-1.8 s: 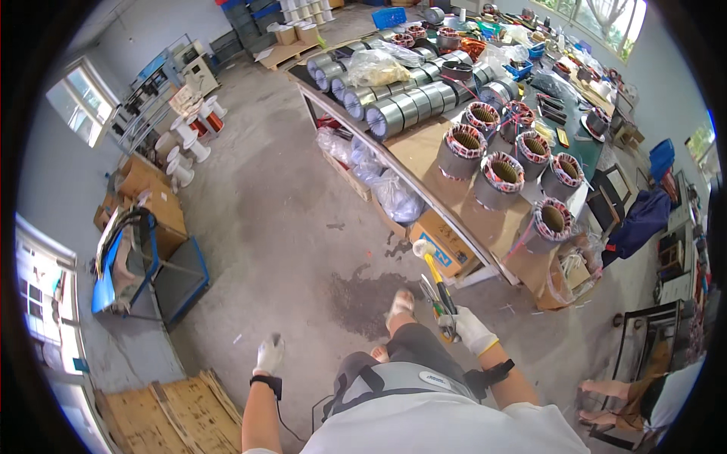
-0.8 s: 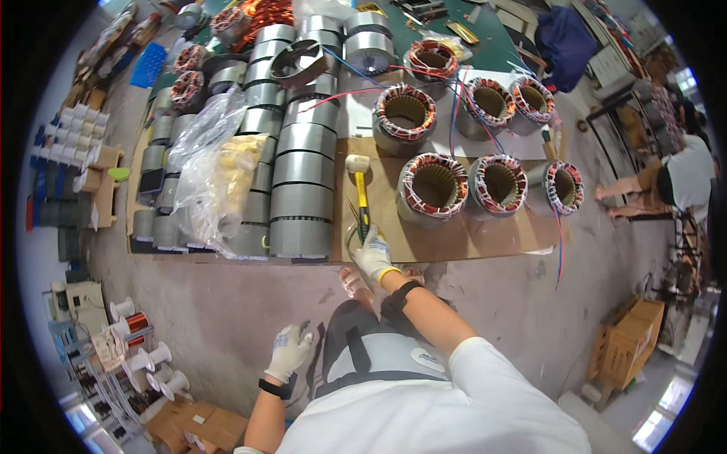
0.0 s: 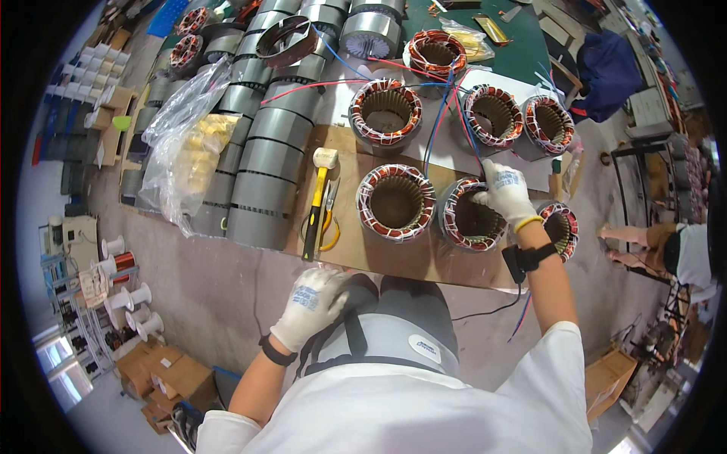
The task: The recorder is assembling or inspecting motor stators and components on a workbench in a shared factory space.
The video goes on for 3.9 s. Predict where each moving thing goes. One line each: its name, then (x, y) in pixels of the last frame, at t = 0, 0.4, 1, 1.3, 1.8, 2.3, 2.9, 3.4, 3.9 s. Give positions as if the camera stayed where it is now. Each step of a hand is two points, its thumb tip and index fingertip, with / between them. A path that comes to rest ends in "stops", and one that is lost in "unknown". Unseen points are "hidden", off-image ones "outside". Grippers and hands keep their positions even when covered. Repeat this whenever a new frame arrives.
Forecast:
copper-wound stator with lead wires: (395, 203) (395, 203) (399, 197) (390, 211) (390, 220) (392, 221) (376, 214) stops
copper-wound stator with lead wires: (471, 213) (469, 211) (488, 209) stops
left hand: (343, 295)/(346, 276) (375, 307)/(375, 286) (426, 243)/(411, 225) (390, 257)/(381, 241) (334, 277)/(325, 257) (371, 216)/(354, 199) (311, 224)/(304, 215) (406, 250)/(392, 241) (393, 253)/(388, 237)
right hand: (478, 196)/(489, 171) (478, 194)/(485, 178) (507, 203)/(521, 193) (469, 246)/(471, 237) (415, 206)/(430, 206) (416, 210)/(430, 213) (442, 284)/(444, 277) (417, 252)/(411, 242) (396, 250)/(402, 248)

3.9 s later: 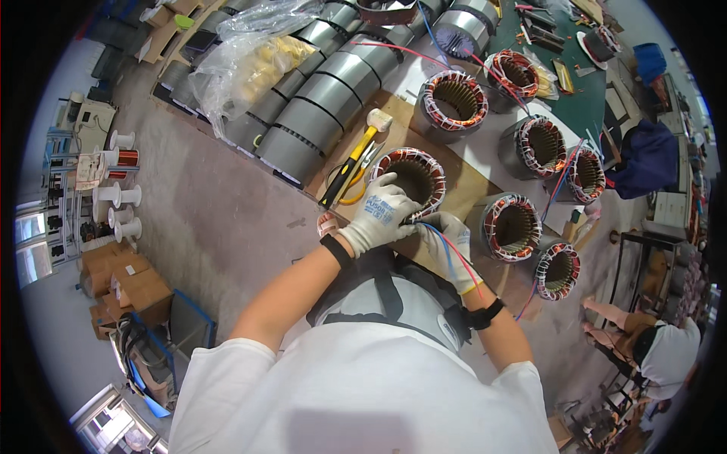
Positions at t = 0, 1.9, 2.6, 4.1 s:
copper-wound stator with lead wires: (408, 185) (427, 208) (443, 224) (409, 182)
left hand: (412, 229)/(414, 212) (461, 192)/(459, 175) (454, 202)/(454, 195) (419, 218)/(423, 209)
right hand: (418, 227)/(422, 228) (463, 186)/(458, 173) (459, 187)/(458, 182) (428, 216)/(427, 216)

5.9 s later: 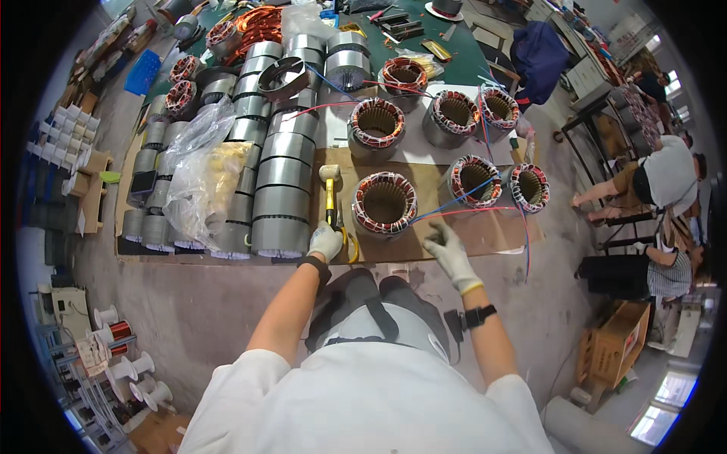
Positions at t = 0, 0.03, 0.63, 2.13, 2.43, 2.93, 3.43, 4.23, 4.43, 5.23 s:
yellow-handled mallet and scissors bunch: (333, 208) (333, 207) (322, 239) (345, 315) (482, 291) (606, 244) (608, 207) (541, 263) (448, 265) (325, 196)
left hand: (338, 232)/(327, 229) (337, 232)/(326, 230) (340, 281)/(329, 280) (366, 342)/(356, 329) (471, 326)/(469, 308) (587, 282)/(574, 264) (598, 242)/(590, 233) (547, 310)/(533, 283) (452, 313)/(435, 301) (324, 217)/(314, 210)
right hand: (427, 247)/(431, 238) (422, 234)/(426, 224) (410, 225)/(406, 220) (493, 355)/(494, 353) (491, 376)/(490, 375) (530, 305)/(529, 302) (597, 256)/(583, 250) (549, 323)/(535, 299) (529, 313)/(519, 298) (412, 336)/(420, 331)

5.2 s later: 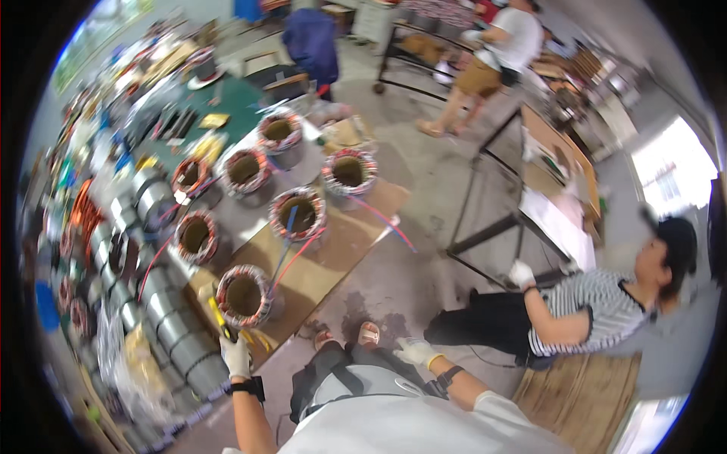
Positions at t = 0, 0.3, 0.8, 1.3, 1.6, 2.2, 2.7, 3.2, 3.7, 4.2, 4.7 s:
yellow-handled mallet and scissors bunch: (223, 318) (245, 331) (233, 312) stops
copper-wound stator with lead wires: (248, 296) (248, 296) (248, 296) (248, 296) (260, 287) (276, 301) (291, 301) (401, 319) (508, 367) (500, 363) (520, 361)
metal-framed cart with brown top: (545, 187) (545, 187) (545, 216) (535, 228) (542, 250) stops
left hand: (239, 334)/(230, 334) (238, 326)/(225, 321) (212, 330)/(196, 310) (242, 306)/(217, 300) (241, 290)/(225, 271) (244, 290)/(248, 284) (245, 273)/(266, 280) (370, 294)/(366, 298) (516, 353)/(500, 355) (508, 349)/(495, 350) (514, 342)/(504, 344)
right hand: (394, 352)/(398, 342) (397, 336)/(402, 326) (470, 267)/(492, 253) (493, 303)/(512, 290) (367, 321)/(364, 304) (295, 303)/(299, 297) (314, 303)/(312, 302) (414, 329)/(408, 322) (508, 368)/(500, 365) (500, 358)/(488, 362) (546, 363)/(538, 358)

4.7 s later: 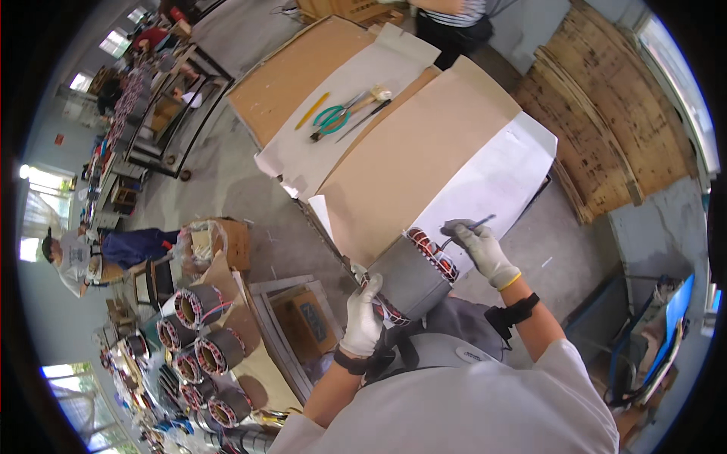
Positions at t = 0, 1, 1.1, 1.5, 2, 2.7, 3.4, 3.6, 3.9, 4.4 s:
copper-wound stator with lead wires: (410, 276) (414, 250) (424, 248) (413, 233) (406, 260) (401, 239) (380, 195) (398, 222) (414, 224) (380, 225)
left hand: (377, 276)/(384, 273) (351, 318)/(359, 308) (359, 305)/(362, 303) (341, 287)/(338, 281) (370, 340)/(360, 329) (354, 318)/(342, 305) (352, 263)/(313, 239) (361, 296)/(331, 267) (341, 270)/(351, 272) (334, 280)/(331, 268)
right hand: (456, 228)/(445, 229) (433, 291)/(437, 286) (435, 288)/(439, 284) (441, 282)/(435, 260) (453, 290)/(441, 268) (444, 274)/(425, 261) (405, 229)/(405, 223) (421, 260)/(428, 251) (432, 270)/(431, 262) (460, 252)/(430, 230)

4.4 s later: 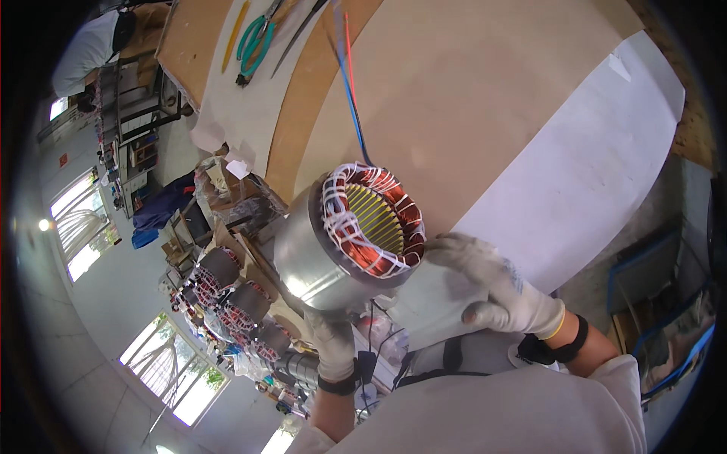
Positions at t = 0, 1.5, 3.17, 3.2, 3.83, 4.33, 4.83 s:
copper-wound stator with lead wires: (349, 237) (296, 129) (307, 82) (299, 90) (270, 99) (266, 107) (327, 194)
white paper sheet: (568, 170) hidden (483, 117) (477, 115) (442, 98) (571, 198) hidden
brown paper sheet: (466, 102) (466, 102) (372, 73) (367, 59) (367, 26) hidden hidden
left hand: (301, 310)/(306, 273) (231, 151)/(257, 137) (240, 100)/(247, 96) (239, 100)/(247, 97) (205, 118)/(236, 115) (201, 127)/(229, 119) (276, 242)/(317, 218)

